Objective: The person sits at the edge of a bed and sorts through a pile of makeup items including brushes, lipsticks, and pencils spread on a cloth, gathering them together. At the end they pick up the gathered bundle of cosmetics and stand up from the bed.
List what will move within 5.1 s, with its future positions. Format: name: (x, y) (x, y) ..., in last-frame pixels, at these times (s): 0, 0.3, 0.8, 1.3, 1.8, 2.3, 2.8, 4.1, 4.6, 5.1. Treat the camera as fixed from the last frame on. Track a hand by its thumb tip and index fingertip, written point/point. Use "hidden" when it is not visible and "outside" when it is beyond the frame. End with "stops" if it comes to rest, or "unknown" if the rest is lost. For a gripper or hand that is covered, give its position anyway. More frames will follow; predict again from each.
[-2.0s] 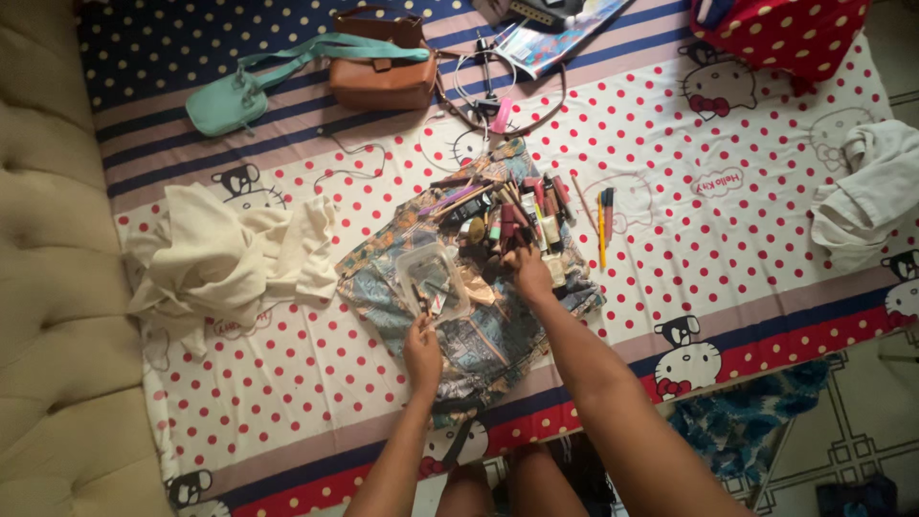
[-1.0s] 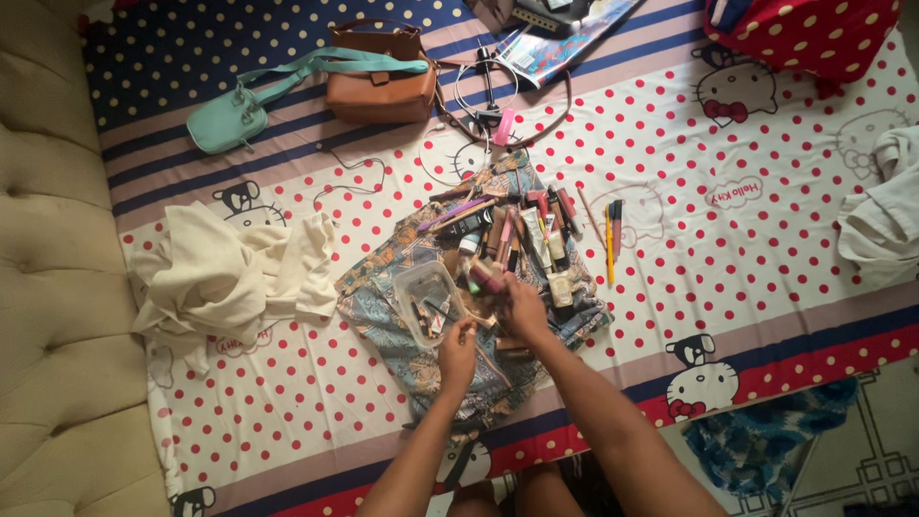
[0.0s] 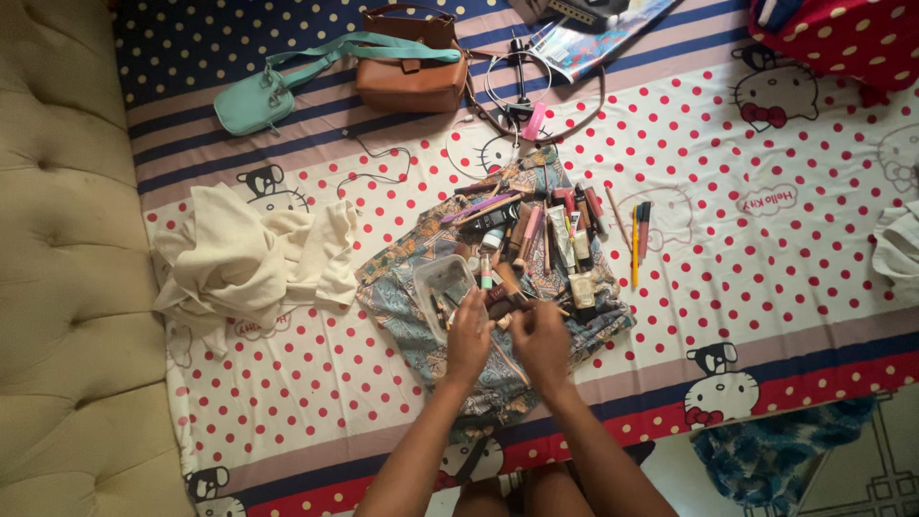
clear plastic container: (447, 293) (449, 293) (454, 295) (455, 296) (440, 274) (429, 279) (440, 277) (440, 277) (434, 271) (431, 278)
large brown powder brush: (507, 279) (452, 300) (424, 309) (415, 290) (400, 279) (388, 253) (387, 254) (390, 253) (385, 258) (396, 255)
pink-handled makeup brush: (531, 227) (531, 227) (534, 231) (526, 240) (460, 260) (443, 259) (426, 259) (426, 259) (421, 261) (433, 241)
left hand: (486, 322)/(482, 293) (456, 309)/(461, 302) (439, 303)/(431, 292) (436, 271)/(428, 265) (416, 257)/(402, 256) (410, 249)/(393, 239) (407, 250)/(393, 246) (415, 255)/(389, 242) (417, 271)/(393, 251) (418, 267)/(391, 243)
right hand: (514, 313)/(523, 308) (500, 267)/(505, 269) (519, 254)/(530, 257) (551, 248)/(551, 240) (473, 262)/(475, 251) (411, 223)/(407, 201) (487, 241)/(481, 212) (444, 326)/(436, 315) (437, 281)/(432, 270) (425, 239)/(436, 233)

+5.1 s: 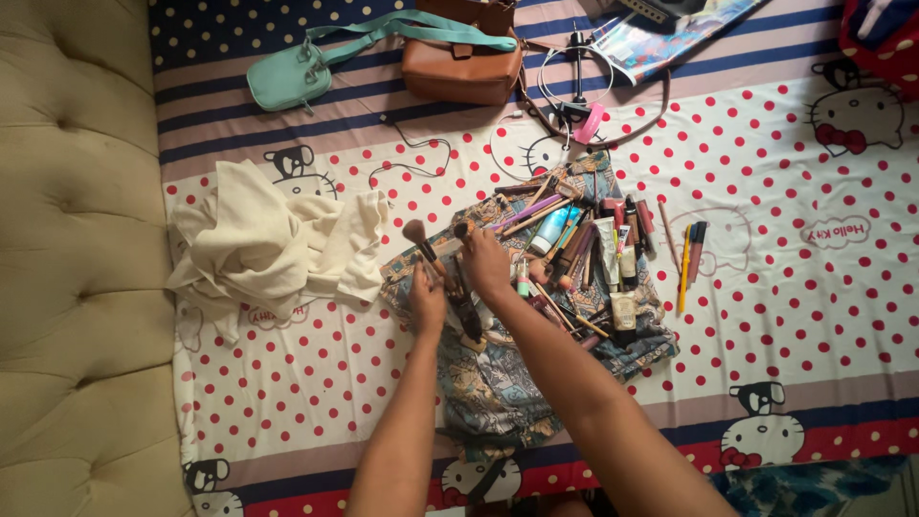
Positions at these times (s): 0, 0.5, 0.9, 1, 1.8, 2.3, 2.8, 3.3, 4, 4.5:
clear plastic container: (458, 280) (465, 284) (474, 283) (478, 284) (476, 286) (471, 293) (478, 289) (480, 289) (470, 285) (469, 287)
pink-handled makeup brush: (465, 241) (468, 270) (468, 269) (464, 257) (450, 244) hidden hidden hidden hidden hidden
brown cosmetic tube: (577, 241) (577, 241) (575, 236) (574, 236) (566, 237) (467, 233) (469, 243) stops
blue tube with white cap: (550, 228) (550, 228) (550, 228) (550, 228) (550, 228) (550, 228) (553, 218) (511, 257) hidden hidden
left hand: (445, 268)/(419, 240) (446, 277)/(414, 255) (469, 264)/(452, 249) (476, 257)/(453, 241) (466, 239)/(460, 237) (458, 234)/(454, 219) (466, 245)/(454, 224) (463, 266)/(452, 229) (473, 271)/(461, 236) (460, 278)/(453, 250)
right hand: (457, 239)/(468, 233) (517, 246)/(534, 247) (544, 255)/(583, 235) (545, 256)/(587, 233) (572, 248)/(585, 239) (466, 240)/(469, 221) (534, 242)/(525, 219) (520, 266)/(528, 252) (577, 259)/(591, 251) (586, 255)/(606, 239)

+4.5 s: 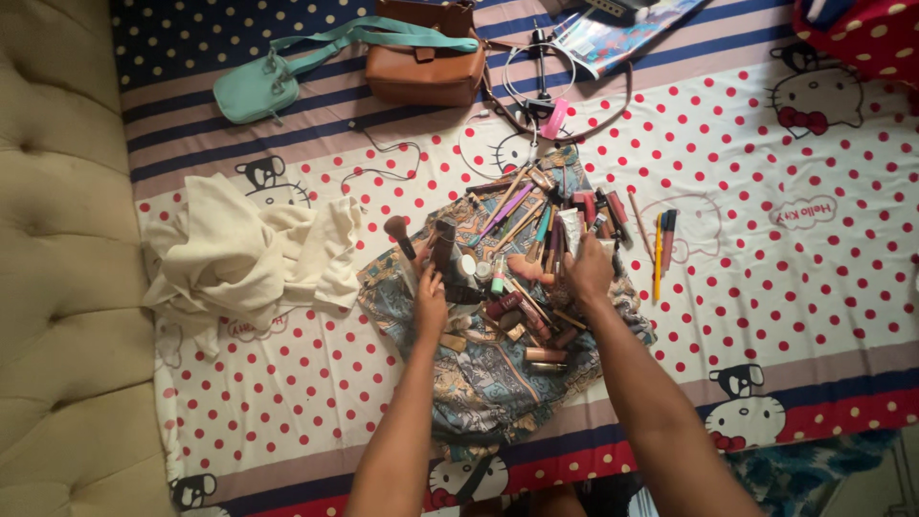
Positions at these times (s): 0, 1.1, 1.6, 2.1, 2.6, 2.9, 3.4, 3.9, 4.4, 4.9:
long white cosmetic tube: (572, 230) (460, 297) (466, 307) stops
yellow cosmetic stick: (658, 257) (658, 257) (658, 244) (646, 239) (460, 300) (414, 286) (432, 302) (432, 313) (441, 327) hidden
mauve lip gloss with dark cap: (668, 238) (668, 238) (668, 237) (657, 233) (473, 303) (473, 266) (457, 299) (462, 297) hidden hidden
thin rose-gold pencil: (640, 225) (640, 225) (640, 225) (641, 217) (589, 242) stops
left hand: (440, 280)/(432, 251) (441, 328)/(450, 314) (449, 334)/(448, 318) (457, 310)/(458, 295) (471, 309)/(474, 303) (409, 286)/(411, 278) (429, 322)/(432, 308) (426, 337)/(434, 318) (434, 344)/(448, 323) (463, 305)/(461, 286)
right hand: (564, 249)/(582, 232) (466, 315)/(469, 305) (641, 253)/(668, 246) (636, 241)/(648, 240) (483, 338)/(484, 315) (481, 285)/(479, 281) (456, 328)/(447, 308) (463, 323)/(456, 308) (485, 321)/(468, 300) (520, 253)/(538, 248)

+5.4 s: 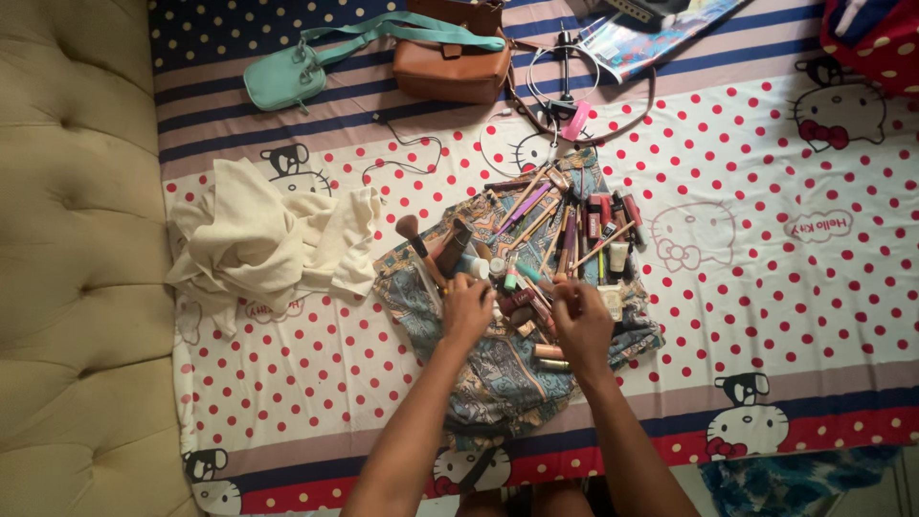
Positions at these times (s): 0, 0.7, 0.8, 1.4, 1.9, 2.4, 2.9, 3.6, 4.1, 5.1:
yellow cosmetic stick: hidden (445, 299) (445, 299) (445, 299) (445, 299) (446, 303) (446, 305) (449, 322) stops
peach makeup sponge: (553, 292) (522, 295) (518, 296) (490, 299) stops
teal-handled makeup tool: (530, 273) (488, 288) (487, 287) hidden hidden hidden hidden hidden hidden hidden
blush brush with dark purple handle: (567, 246) (567, 246) (567, 246) (565, 238) (495, 264) (480, 248) (472, 229) stops
purple makeup brushes: (526, 205) (526, 205) (526, 205) (526, 205) (526, 205) (526, 205) (530, 201) (535, 213) (473, 235) (461, 243)
left hand: (493, 295)/(487, 286) (497, 325)/(483, 294) (493, 312)/(486, 292) (482, 330)/(477, 307) (475, 334)/(472, 315) (458, 297)/(452, 285) (457, 302)/(449, 287) (443, 297)/(440, 285) (453, 296)/(447, 284) (452, 299)/(448, 289)
right hand: (556, 294)/(558, 290) (495, 308)/(504, 305) (489, 305)/(499, 301) (548, 261)/(566, 246) (507, 273)/(511, 268) (479, 254)/(483, 250) (505, 218)/(505, 187) (530, 220)/(534, 223) (468, 240)/(477, 230) (530, 214)/(527, 211)

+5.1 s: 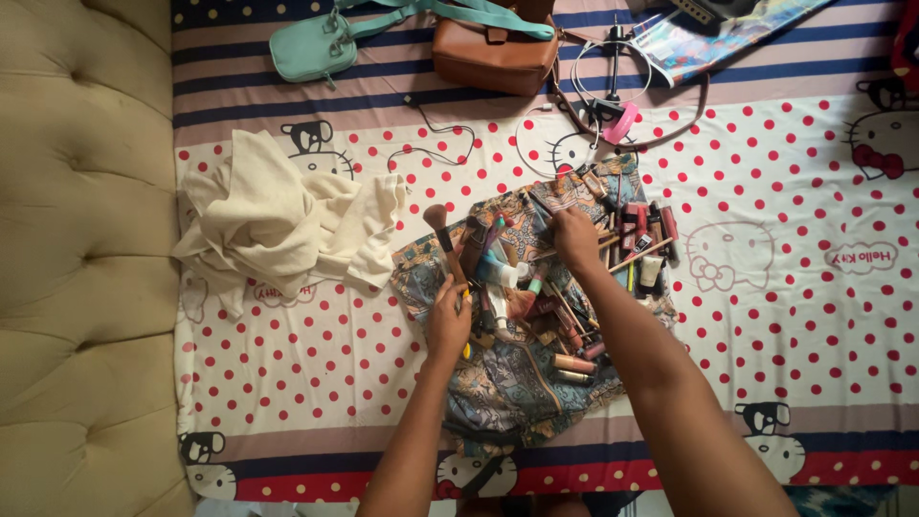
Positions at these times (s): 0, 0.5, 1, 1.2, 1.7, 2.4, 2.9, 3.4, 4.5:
yellow cosmetic stick: (467, 323) (466, 322) (457, 308) stops
bunch of slim rose-gold eye brushes: (575, 243) (575, 243) (575, 243) (575, 243) (575, 243) (567, 247) (563, 256) (553, 256) (493, 353)
left hand: (467, 297)/(464, 286) (450, 300)/(446, 288) (445, 295)/(471, 295) (445, 293)/(470, 297) (440, 296)/(460, 300) (512, 341)/(518, 343) (539, 285)/(549, 285) (531, 299)/(539, 292) (488, 336)/(490, 328)
right hand: (556, 216)/(553, 212) (499, 308)/(501, 304) (528, 342)/(533, 340) (498, 346)/(499, 341) (516, 318)/(513, 306) (585, 258)/(584, 252) (537, 301)/(535, 293) (561, 268)/(566, 267) (500, 375)/(500, 372)

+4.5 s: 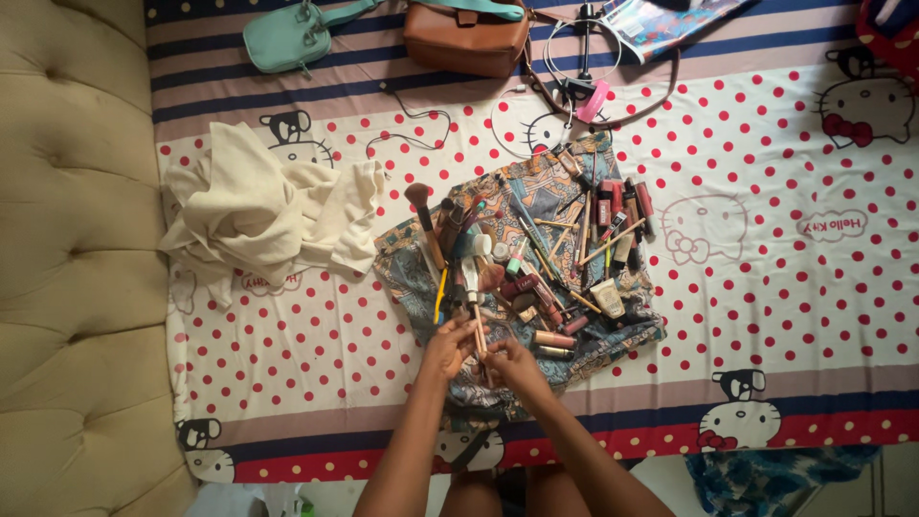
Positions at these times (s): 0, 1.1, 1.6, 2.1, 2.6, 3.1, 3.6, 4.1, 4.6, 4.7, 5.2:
thin rose-gold pencil: (612, 240) (612, 240) (612, 240) (615, 234) (607, 243) (567, 286) (561, 309) (573, 254) (541, 269) (534, 290) (483, 275)
bunch of slim rose-gold eye brushes: (480, 335) (475, 314) hidden hidden hidden hidden hidden hidden hidden hidden hidden
left hand: (474, 318)/(477, 311) (465, 312)/(468, 301) (438, 317)/(445, 287) (451, 283)/(453, 271) (525, 304)/(530, 296) (524, 284)/(549, 253) (529, 305)/(530, 293) (501, 277)/(505, 266) (486, 248)/(491, 238) (501, 271)/(510, 259) (483, 285)/(489, 283)
right hand: (487, 355)/(487, 353) (480, 309)/(481, 310) (510, 300)/(505, 302) (599, 228)/(623, 228) (565, 249)/(585, 243) (563, 309)/(555, 304) (571, 317)/(554, 307) (590, 279)/(576, 267) (558, 279)/(543, 267) (550, 295)/(536, 281) (568, 284)/(566, 279)

